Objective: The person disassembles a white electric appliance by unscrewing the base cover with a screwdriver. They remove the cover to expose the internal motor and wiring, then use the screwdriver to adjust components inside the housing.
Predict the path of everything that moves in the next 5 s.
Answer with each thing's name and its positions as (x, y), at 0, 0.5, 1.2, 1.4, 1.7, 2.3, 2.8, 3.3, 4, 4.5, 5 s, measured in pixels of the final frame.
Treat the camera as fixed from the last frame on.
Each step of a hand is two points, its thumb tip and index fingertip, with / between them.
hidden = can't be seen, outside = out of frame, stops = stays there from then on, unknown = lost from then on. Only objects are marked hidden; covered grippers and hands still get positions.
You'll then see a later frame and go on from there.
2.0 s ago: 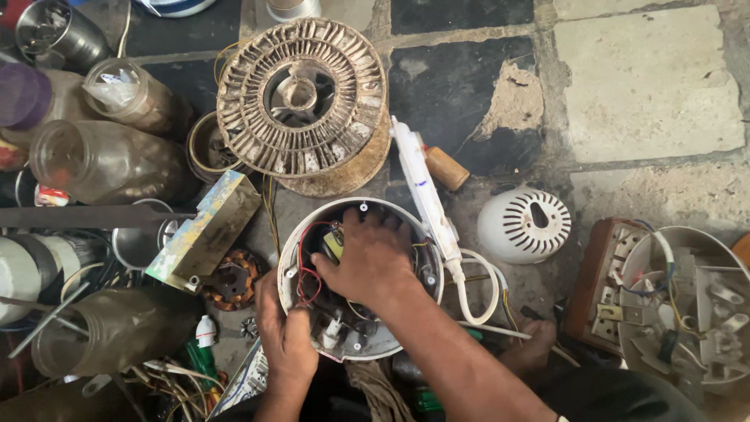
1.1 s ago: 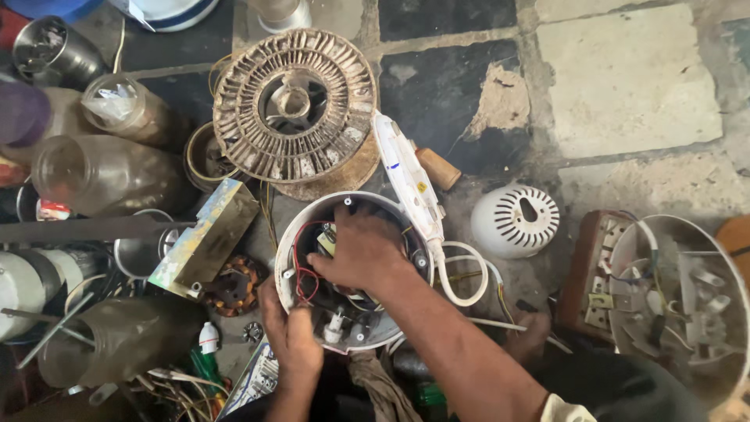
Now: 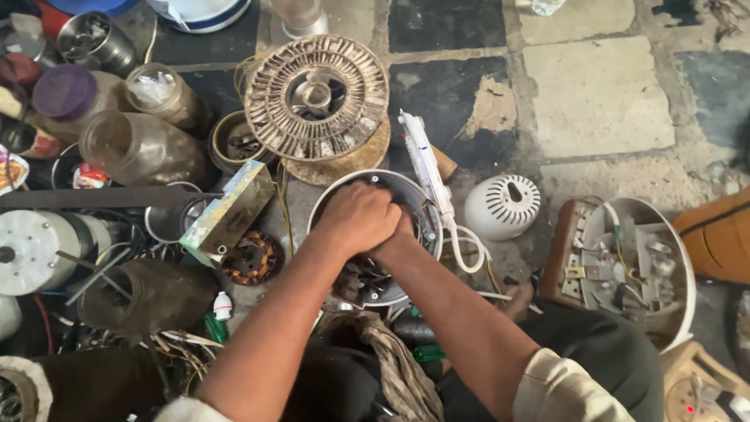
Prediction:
white round appliance housing with motor: (375, 238) (383, 240) (412, 260) (412, 263) (412, 255) (377, 250) (372, 253) (362, 257) (379, 258) (386, 271) (385, 272)
white vented base cover with cord: (425, 166) (425, 166) (434, 168) (418, 166) (416, 158) (381, 158) (371, 160) (358, 165) (371, 183) stops
green-handled screwdriver with yellow sleeve: (430, 353) (430, 353) (430, 353) (430, 353) (430, 353) (430, 353) (430, 353) (430, 353) (455, 333) (570, 227) (383, 228)
left hand: (392, 204)/(384, 208) (427, 213)/(418, 201) (420, 230)/(407, 235) (425, 241)/(398, 230) (425, 237)/(383, 213) (390, 226)/(358, 215) (386, 232)/(357, 221) (378, 234)/(347, 220) (397, 241)/(362, 229) (401, 284)/(374, 253) (402, 278)/(370, 237)
right hand: (367, 230)/(367, 220) (365, 242)/(362, 225) (453, 235)/(471, 214) (464, 204)/(481, 193) (456, 194)/(468, 181) (420, 188)/(430, 174) (410, 205)/(417, 182) (416, 199)/(418, 176) (475, 327)/(470, 316) (613, 216)/(622, 188) (415, 254)/(414, 234)

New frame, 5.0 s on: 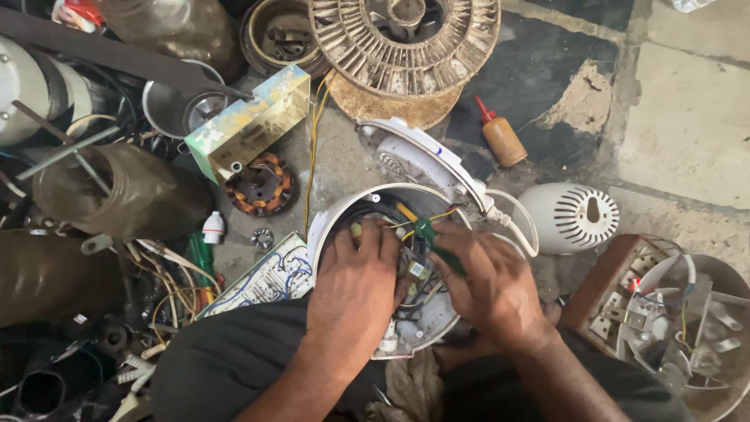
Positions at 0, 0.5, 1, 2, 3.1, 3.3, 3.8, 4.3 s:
green-handled screwdriver with yellow sleeve: (427, 232) (443, 229) (444, 230) (443, 231) (409, 227) (407, 215) (411, 210) (417, 210)
left hand: (407, 282)/(385, 223) (404, 282)/(387, 230) stops
right hand: (433, 261)/(444, 240) (445, 253)/(468, 233) (446, 241)/(462, 220) (438, 239)/(451, 219) (421, 247)/(418, 222) (416, 228)/(413, 205) (435, 230)/(415, 203) (438, 226)/(424, 210)

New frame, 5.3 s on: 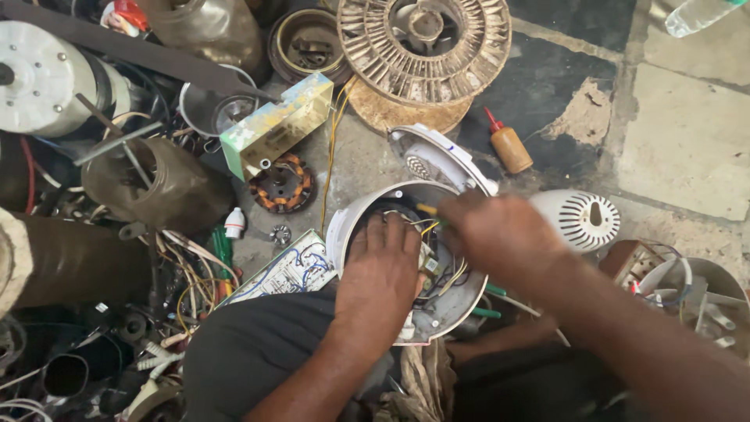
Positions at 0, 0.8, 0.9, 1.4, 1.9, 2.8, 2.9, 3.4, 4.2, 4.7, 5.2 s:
white round appliance housing with motor: (409, 261) (409, 260) (409, 261) (411, 259) (410, 258) (402, 258) (400, 258) (402, 267) (404, 261) (399, 257) (386, 255)
green-handled screwdriver with yellow sleeve: (436, 213) (429, 210) (420, 211) (420, 204) (421, 204) (426, 214) (436, 217) (432, 211) (434, 210) (437, 215) (423, 211)
left hand: (421, 276)/(405, 225) (419, 275)/(405, 225) (418, 270)/(407, 225) (420, 269)/(405, 224) (422, 275)/(394, 210) (416, 282)/(390, 202) (417, 279)/(389, 212) (419, 281)/(394, 212) (418, 281)/(393, 200) (413, 283)/(387, 208) (400, 277)/(375, 196)
right hand: (442, 237)/(448, 217) (445, 234)/(442, 216) (442, 232)/(436, 210) (439, 223)/(429, 200) (450, 217)/(449, 207) (461, 233)/(457, 230) (468, 238)/(461, 234) (460, 248)/(452, 223) (464, 227)/(451, 217) (461, 230)/(447, 221) (450, 235)/(446, 233)

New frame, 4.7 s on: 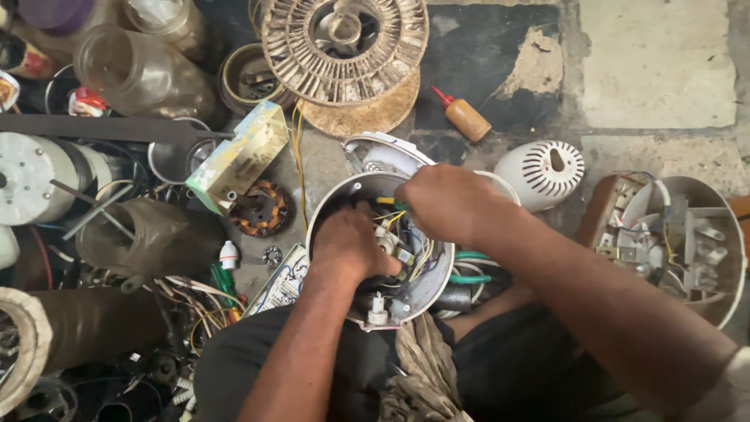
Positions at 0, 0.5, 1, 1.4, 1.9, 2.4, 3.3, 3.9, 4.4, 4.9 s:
green-handled screwdriver with yellow sleeve: (397, 203) (382, 202) (383, 203) (384, 203) (385, 203) (387, 203) (401, 221) (399, 218) (468, 219) (549, 131)
left hand: (398, 271)/(360, 208) (384, 268)/(347, 200) (388, 268)/(363, 207) (382, 272)/(361, 198) (382, 269)/(361, 197) (382, 271)/(365, 216) (386, 281)/(379, 221) (389, 275)/(380, 209) (390, 275)/(379, 220) (387, 270)/(379, 222)
right hand: (422, 211)/(411, 206) (412, 218)/(411, 217) (416, 216)/(413, 210) (418, 214)/(415, 209) (406, 206)/(404, 204) (416, 208)/(403, 205) (430, 237)/(408, 222) (427, 229)/(410, 219) (494, 238)/(472, 209) (579, 157)/(573, 141)

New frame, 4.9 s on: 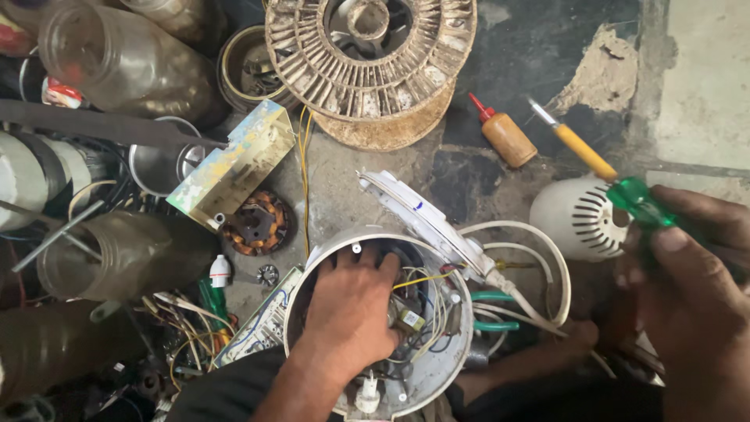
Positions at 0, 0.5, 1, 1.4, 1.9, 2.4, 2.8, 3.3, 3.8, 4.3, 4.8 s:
white round appliance housing with motor: (379, 324) (379, 321) (370, 322) (360, 334) (360, 333) (356, 342) outside outside outside (400, 419) (394, 420)
white vented base cover with cord: (424, 222) (424, 222) (416, 197) (395, 215) (395, 217) (379, 229) (381, 310) (476, 356) (476, 342) (470, 306) (463, 303)
green-handled screwdriver with yellow sleeve: (629, 197) (567, 191) (491, 233) (479, 231) (472, 236) (505, 206) (572, 275) hidden hidden hidden hidden
left hand: (390, 336)/(387, 273) (390, 328)/(390, 264) (387, 335)/(383, 262) (382, 340)/(371, 279) (381, 344)/(371, 272) (370, 353)/(359, 283) outside/(362, 356) outside outside outside/(437, 409) outside/(438, 416)
right hand: (671, 246)/(663, 217) (577, 233)/(565, 211) (439, 302)/(476, 243) (446, 309)/(471, 259) (437, 308)/(461, 255) (508, 235)/(503, 210) (570, 309)/(571, 281) (453, 301)/(433, 288) (445, 331)/(424, 318) stops

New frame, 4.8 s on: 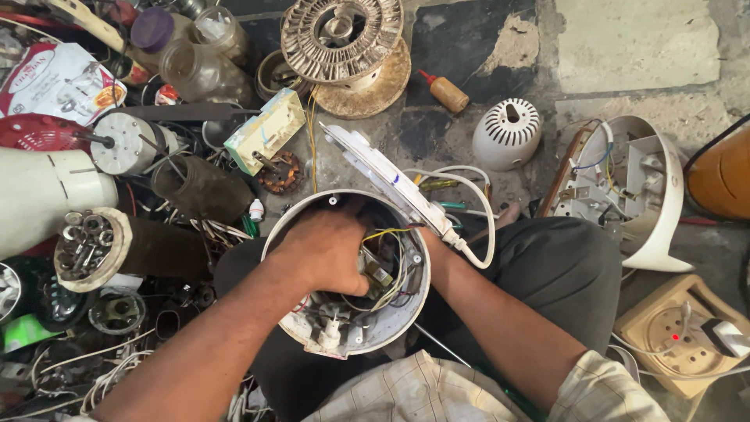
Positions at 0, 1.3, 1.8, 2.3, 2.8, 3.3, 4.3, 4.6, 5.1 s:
white round appliance housing with motor: (347, 272) (347, 276) (343, 273) (348, 271) (354, 279) (356, 271) (354, 280) (358, 274) (349, 257)
white vented base cover with cord: (388, 181) (387, 183) (383, 181) (390, 177) (397, 185) (402, 176) (398, 182) (404, 177) (370, 157)
left hand: (358, 285)/(360, 234) (350, 284)/(345, 244) (351, 286)/(360, 221) (357, 288)/(349, 249) (363, 297)/(350, 230) (358, 295)/(358, 222) (350, 288)/(358, 228) (356, 283)/(364, 223) (355, 278)/(358, 221)
right hand: (394, 232)/(383, 227) (395, 234)/(386, 227) (394, 234)/(386, 227) (393, 235)/(387, 227) (393, 236)/(388, 228) (391, 240)/(387, 231) (392, 242)/(389, 231) (392, 243)/(391, 231) (449, 214)/(457, 197)

